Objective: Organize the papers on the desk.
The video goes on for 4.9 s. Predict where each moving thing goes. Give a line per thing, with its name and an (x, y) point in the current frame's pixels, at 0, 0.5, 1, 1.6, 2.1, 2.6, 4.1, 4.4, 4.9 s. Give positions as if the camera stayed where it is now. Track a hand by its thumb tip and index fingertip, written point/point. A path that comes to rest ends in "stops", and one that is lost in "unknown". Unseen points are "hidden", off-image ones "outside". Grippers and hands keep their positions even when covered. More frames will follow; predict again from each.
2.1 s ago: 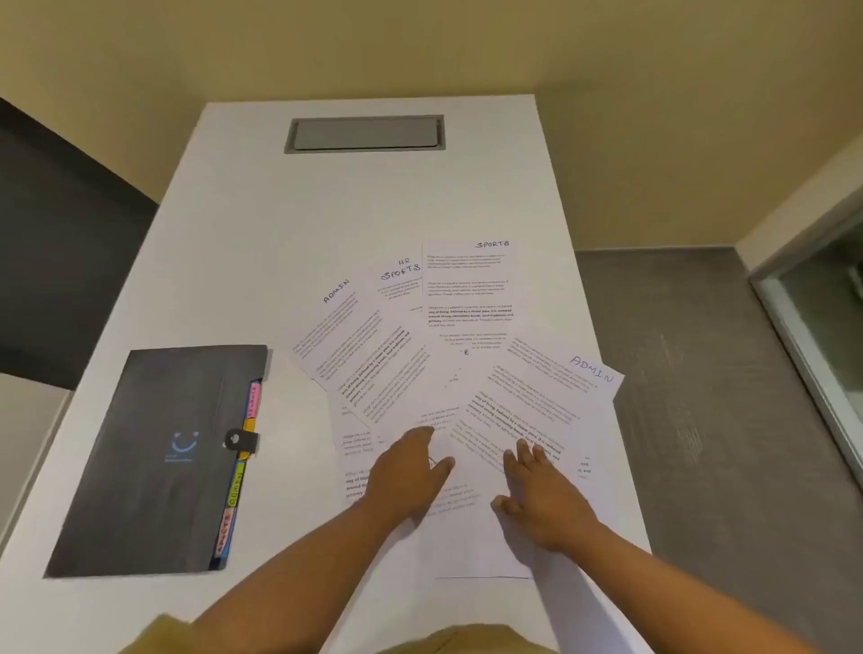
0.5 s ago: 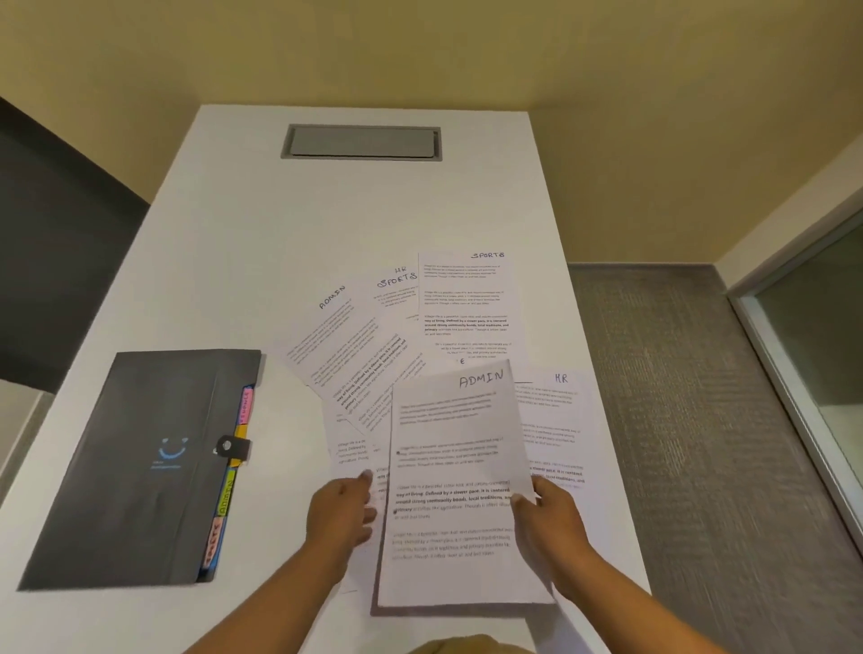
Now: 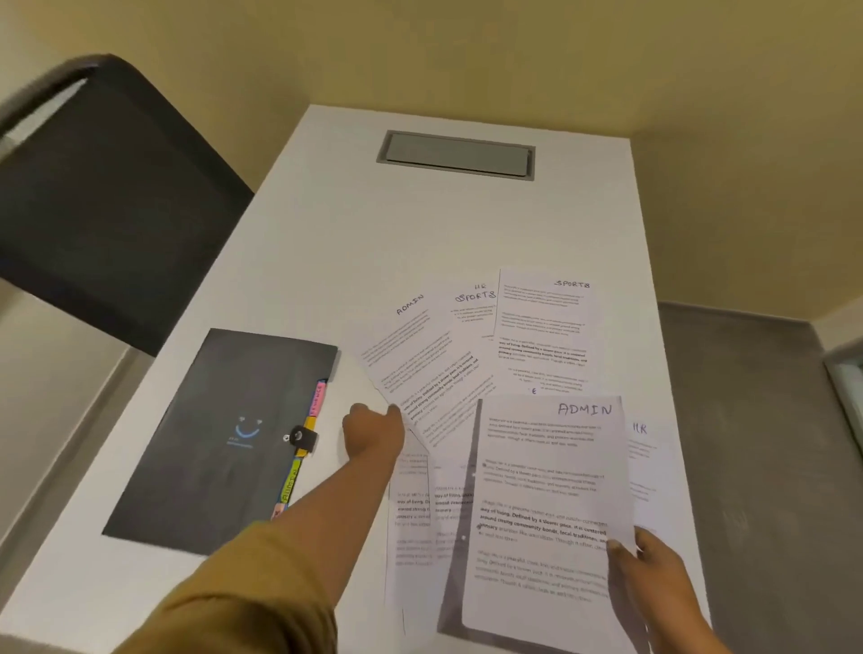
printed sheet labelled ADMIN: (550, 515) (556, 473) (552, 470) (557, 472) (551, 472) (586, 459) (492, 476) (420, 449) (285, 436)
printed sheet labelled ADMIN: (429, 369) (430, 366) (424, 369) (420, 378) (418, 381) (393, 380) hidden hidden hidden
left hand: (394, 405)/(370, 412) (407, 368)/(360, 379) (408, 371)/(380, 379) (393, 376)/(373, 388) (409, 396)/(372, 387) (350, 348)/(357, 349) (435, 479)/(436, 463) (349, 465)/(363, 453) (231, 474)/(240, 469)
right hand: (616, 545)/(602, 533) (611, 496)/(603, 483) (606, 492)/(598, 479) (612, 500)/(604, 486) (612, 500)/(600, 487) (639, 494)/(629, 481) (541, 499)/(529, 493) (500, 494)/(518, 470) (462, 531)/(527, 513)

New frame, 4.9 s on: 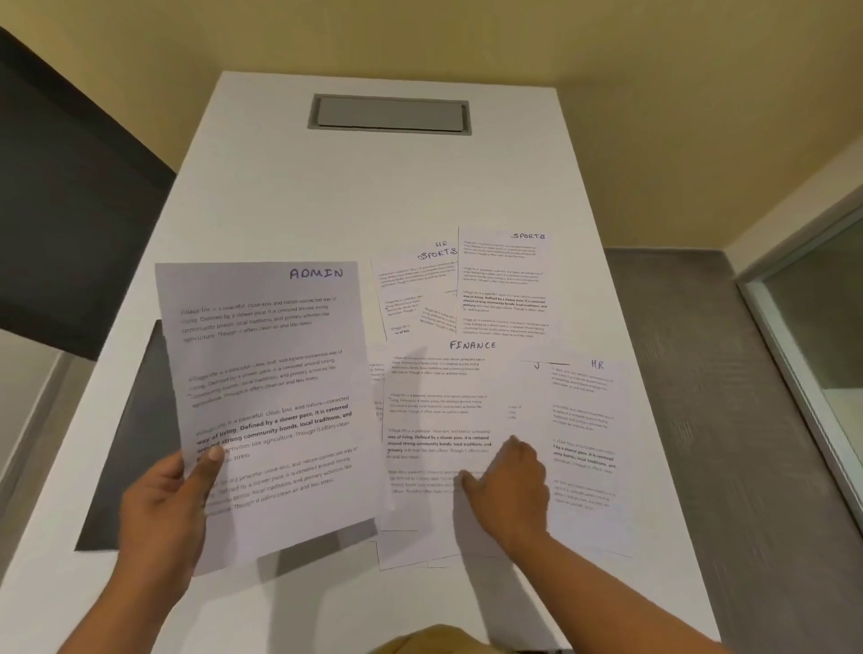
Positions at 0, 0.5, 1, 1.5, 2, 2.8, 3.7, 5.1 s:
printed sheet labelled ADMIN: (270, 402) (266, 398) (274, 401) (270, 402) (288, 390) (323, 387) (362, 375) (481, 378)
printed sheet labelled ADMIN: (530, 384) (530, 384) (530, 384) (530, 384) (530, 384) (526, 413) (578, 433) hidden
printed sheet labelled FINANCE: (442, 445) (449, 442) (515, 341) (430, 433) (442, 433) (423, 479) stops
left hand: (217, 450)/(227, 445) (213, 448)/(222, 442) (224, 452)/(233, 445) (217, 451)/(225, 446) (240, 439)/(246, 430) (273, 430)/(281, 420) (306, 411)/(315, 402) (403, 403)/(411, 391)
right hand: (458, 467)/(513, 441) (488, 450)/(499, 455) (566, 355)/(560, 360) (478, 438)/(495, 442) (484, 456)/(504, 453) (530, 440)/(545, 445) (606, 416)/(600, 426) (536, 359)/(533, 348)

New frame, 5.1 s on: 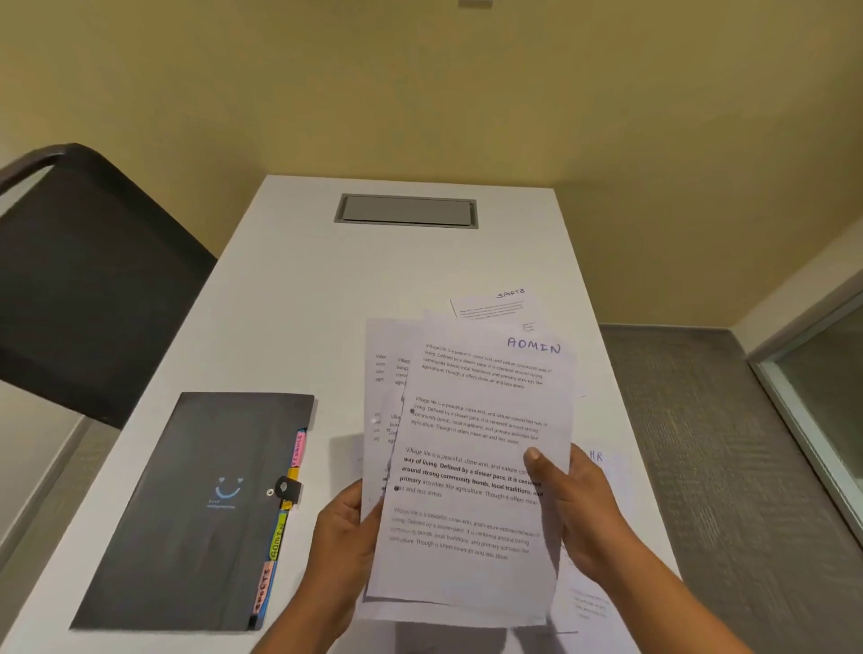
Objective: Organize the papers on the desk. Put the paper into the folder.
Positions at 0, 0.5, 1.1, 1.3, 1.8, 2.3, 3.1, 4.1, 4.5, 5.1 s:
printed sheet labelled ADMIN: (475, 465) (482, 452) (486, 491) (481, 488) (467, 493) (395, 526) (441, 517) (451, 516) (438, 516) (449, 515)
black smiley folder with coloured tabs: (202, 504) (202, 504) (202, 504) (202, 504) (202, 504) (202, 504) (202, 504) (202, 504) (185, 486) (185, 483)
left hand: (400, 488)/(408, 475) (426, 482)/(422, 457) (434, 480)/(447, 470) (438, 489)/(443, 476) (419, 491)/(418, 474) (338, 493)/(340, 476) (271, 553)/(235, 531) (252, 590)/(232, 532) (210, 592)/(202, 556) (212, 576)/(206, 553)
right hand: (527, 449)/(525, 435) (523, 469)/(518, 455) (515, 502)/(511, 485) (506, 509)/(504, 485) (478, 506)/(480, 486) (434, 530)/(431, 540) (467, 535)/(467, 536) (478, 528)/(479, 528) (469, 525)/(472, 537) (477, 527)/(480, 527)

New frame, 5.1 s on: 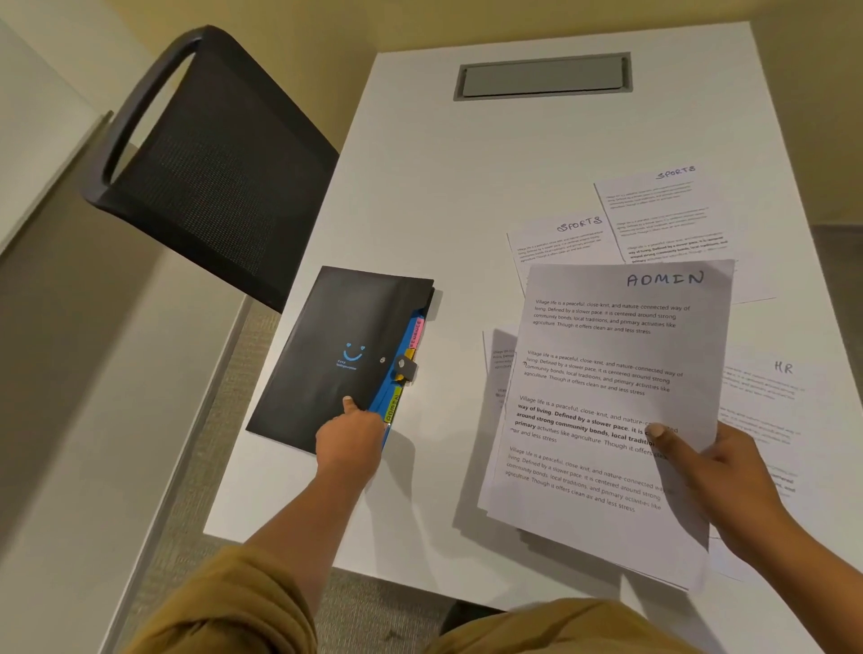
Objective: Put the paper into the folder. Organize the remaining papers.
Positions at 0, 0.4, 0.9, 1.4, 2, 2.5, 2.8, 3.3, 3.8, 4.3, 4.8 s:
printed sheet labelled ADMIN: (614, 409) (609, 398) (565, 312) (496, 330) (483, 373) (466, 362) (470, 345) (462, 362) hidden hidden hidden
black smiley folder with coloured tabs: (344, 359) (343, 356) (369, 373) (369, 381) (382, 376) (403, 369) (403, 365) (391, 362) (389, 349) (460, 343) (460, 343)
printed sheet labelled FINANCE: (494, 378) (494, 378) (494, 378) (494, 378) (494, 378) (494, 378) (494, 378) (494, 378) (494, 378) (494, 378) (582, 418)
left hand: (372, 437)/(365, 418) (358, 422)/(352, 410) (378, 398)/(373, 416) (416, 419)/(404, 434) (443, 417)/(434, 427) (460, 416)/(447, 410) (459, 421)/(448, 418) (448, 409)/(434, 403) (458, 422)/(443, 410) (526, 438)/(495, 416) (525, 427)/(524, 440)
right hand: (650, 423)/(650, 424) (648, 408)/(647, 409) (610, 324)/(609, 317) (536, 320)/(540, 310) (491, 364)/(495, 354) (476, 393)/(476, 397) (471, 383)/(474, 374) (470, 377)/(481, 365) (637, 449)/(638, 437) (652, 504)/(676, 434) (653, 509)/(673, 435)

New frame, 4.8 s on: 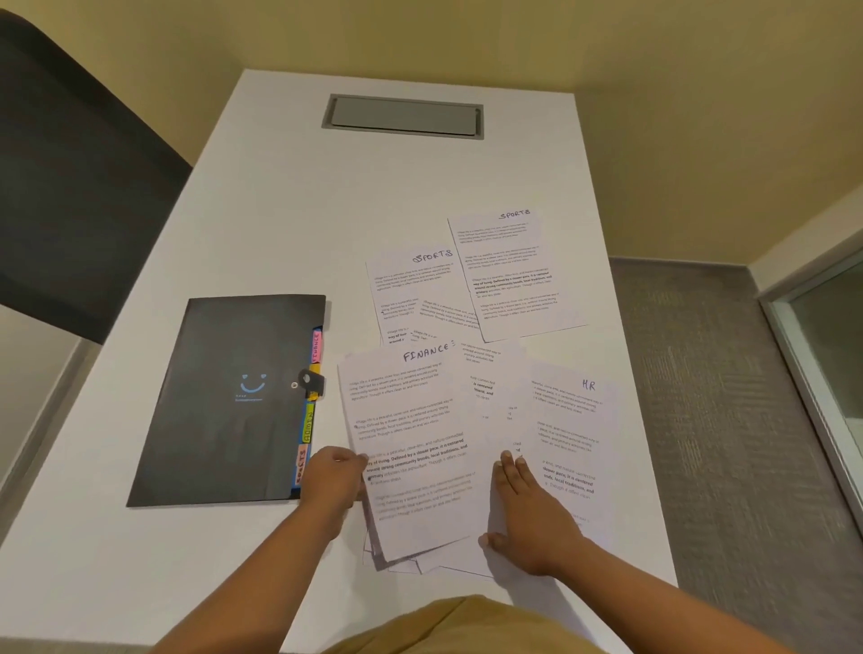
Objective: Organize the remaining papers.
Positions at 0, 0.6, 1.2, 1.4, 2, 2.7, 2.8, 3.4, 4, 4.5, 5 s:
printed sheet labelled FINANCE: (415, 445) (419, 427) (444, 466) (501, 458) (468, 419) (382, 416) (353, 414) (315, 416) (259, 384) (261, 356) (259, 357)
printed sheet labelled FINANCE: hidden (497, 403) (366, 461) (378, 462) (368, 426) hidden hidden hidden hidden hidden hidden
printed sheet labelled SPORTS: (458, 332) (458, 332) (458, 332) (458, 332) (458, 332) (458, 332) (458, 332) (449, 389) (429, 380) (440, 380) (449, 371)
left hand: (366, 458)/(363, 471) (366, 453)/(379, 459) (358, 464)/(350, 476) (323, 471)/(333, 463) (343, 441)/(347, 434) (311, 430)/(318, 419) (282, 428)/(288, 419) (263, 437)/(270, 426) (226, 426)/(233, 416) (219, 410)/(224, 401) (225, 410)/(231, 396)
right hand: (478, 526)/(499, 453) (485, 469)/(498, 455) (506, 478)/(522, 496) (568, 466)/(559, 470) (549, 404)/(548, 409) (470, 449)/(491, 417) (456, 461)/(486, 418) (452, 466)/(481, 418) (437, 474)/(463, 387) (453, 455)/(468, 416) (482, 461)/(472, 436)

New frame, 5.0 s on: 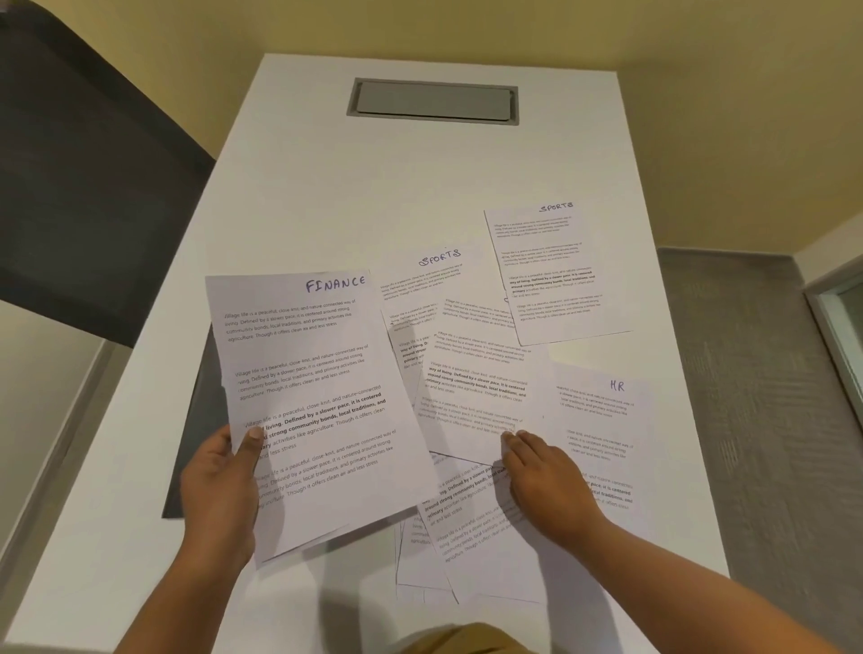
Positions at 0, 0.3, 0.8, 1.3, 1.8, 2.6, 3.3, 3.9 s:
printed sheet labelled FINANCE: (316, 407) (312, 414) (312, 423) (323, 425) (329, 427) (361, 417) (463, 443) (516, 454)
printed sheet labelled FINANCE: hidden hidden hidden hidden hidden hidden (380, 364) (414, 406)
printed sheet labelled SPORTS: (485, 378) (476, 350) (485, 317) (508, 344) stops
printed sheet labelled SPORTS: hidden hidden (538, 449) (538, 449) (555, 485) (587, 510) (603, 551) (603, 551)
left hand: (261, 428)/(266, 413) (255, 436)/(260, 420) (255, 446)/(260, 429) (264, 446)/(268, 432) (269, 446)/(274, 432) (305, 431)/(307, 415) (401, 442)/(397, 435) (403, 438)/(413, 428)
right hand: (523, 475)/(511, 448) (528, 446)/(522, 444) (579, 362)/(574, 368) (527, 465)/(561, 447) (563, 458)/(589, 471) (613, 518)/(612, 522) (522, 420)/(520, 424) (581, 428)/(569, 431)

